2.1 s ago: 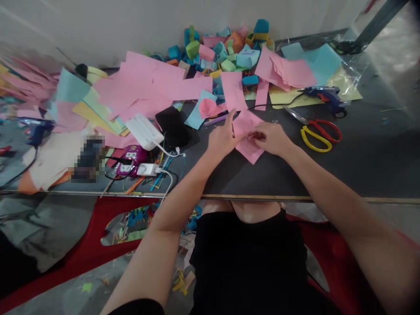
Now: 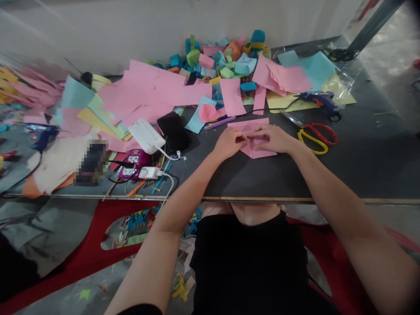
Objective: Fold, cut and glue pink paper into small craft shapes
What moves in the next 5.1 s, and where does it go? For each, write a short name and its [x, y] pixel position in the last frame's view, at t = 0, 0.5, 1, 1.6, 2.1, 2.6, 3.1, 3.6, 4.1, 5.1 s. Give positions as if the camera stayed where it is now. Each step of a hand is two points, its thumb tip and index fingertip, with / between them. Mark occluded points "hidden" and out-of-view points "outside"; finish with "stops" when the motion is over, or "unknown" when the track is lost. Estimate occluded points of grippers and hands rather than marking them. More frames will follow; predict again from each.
left hand: [248, 141]/[246, 142] [249, 141]/[246, 143] [247, 141]/[245, 142] [248, 148]/[249, 144] [249, 149]/[249, 147] [248, 149]/[248, 148] [247, 147]/[249, 144] [248, 147]/[249, 143] [248, 147]/[248, 148] [245, 150]/[253, 149]
right hand: [252, 149]/[244, 137] [253, 149]/[245, 137] [253, 149]/[246, 138] [254, 148]/[247, 138] [252, 149]/[247, 137] [253, 149]/[247, 137] [268, 154]/[255, 138] [260, 137]/[257, 135] [253, 138]/[251, 133] [252, 137]/[251, 132]

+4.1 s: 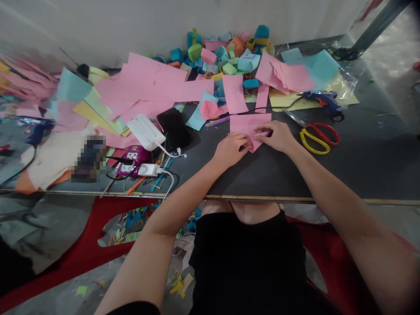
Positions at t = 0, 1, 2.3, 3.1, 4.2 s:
left hand: [250, 145]/[249, 147] [246, 148]/[254, 148] [246, 152]/[255, 147] [247, 155]/[255, 149] [248, 156]/[256, 149]
right hand: [255, 137]/[253, 132] [253, 136]/[253, 130] [253, 134]/[252, 131] [254, 135]/[252, 131] [254, 143]/[263, 114]

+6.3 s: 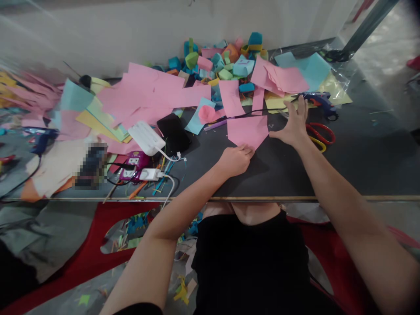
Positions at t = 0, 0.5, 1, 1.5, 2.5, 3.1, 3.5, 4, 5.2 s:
right hand: [264, 134]/[280, 100] [263, 136]/[276, 103] [258, 141]/[266, 108] [262, 137]/[273, 107] [250, 149]/[254, 115] [256, 142]/[264, 111] [261, 137]/[273, 107] [262, 133]/[275, 107] [254, 143]/[258, 115]

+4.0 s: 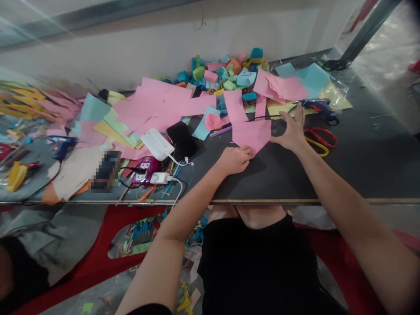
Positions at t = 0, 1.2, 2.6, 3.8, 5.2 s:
left hand: [245, 158]/[254, 157] [246, 157]/[254, 154] [243, 154]/[252, 144] [244, 155]/[254, 145] [245, 155]/[256, 146]
right hand: [265, 138]/[277, 113] [258, 148]/[261, 121] [252, 144]/[250, 144] [254, 139]/[254, 140] [255, 138]/[253, 133]

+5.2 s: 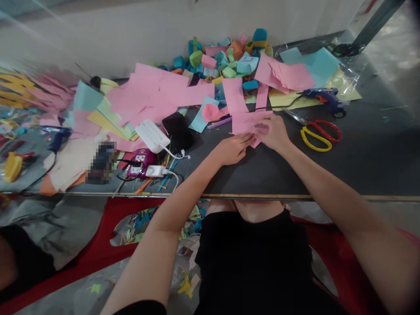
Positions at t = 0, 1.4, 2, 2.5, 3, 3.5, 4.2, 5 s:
left hand: [243, 149]/[255, 139] [242, 147]/[253, 139] [245, 151]/[250, 148] [246, 152]/[250, 149] [249, 152]/[252, 150] [245, 149]/[255, 148] [244, 152]/[250, 155] [237, 146]/[252, 139]
right hand: [255, 131]/[253, 126] [259, 139]/[245, 127] [262, 138]/[246, 131] [259, 137]/[246, 131] [259, 138]/[247, 132] [257, 138]/[248, 132] [255, 146]/[250, 133] [256, 139]/[249, 134]

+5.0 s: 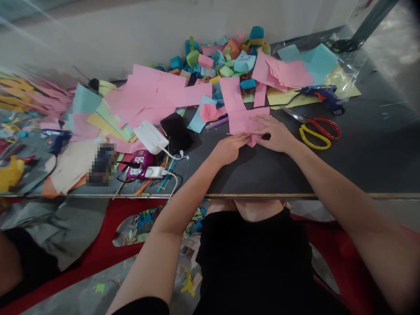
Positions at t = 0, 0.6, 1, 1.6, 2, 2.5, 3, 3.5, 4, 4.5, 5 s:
left hand: [236, 146]/[251, 139] [239, 146]/[252, 138] [238, 144]/[251, 138] [249, 144]/[251, 136] [249, 143]/[250, 134] [250, 144]/[253, 135] [251, 144]/[253, 135] [250, 144]/[253, 135] [247, 141]/[251, 137] [246, 142]/[250, 136] [244, 144]/[251, 136]

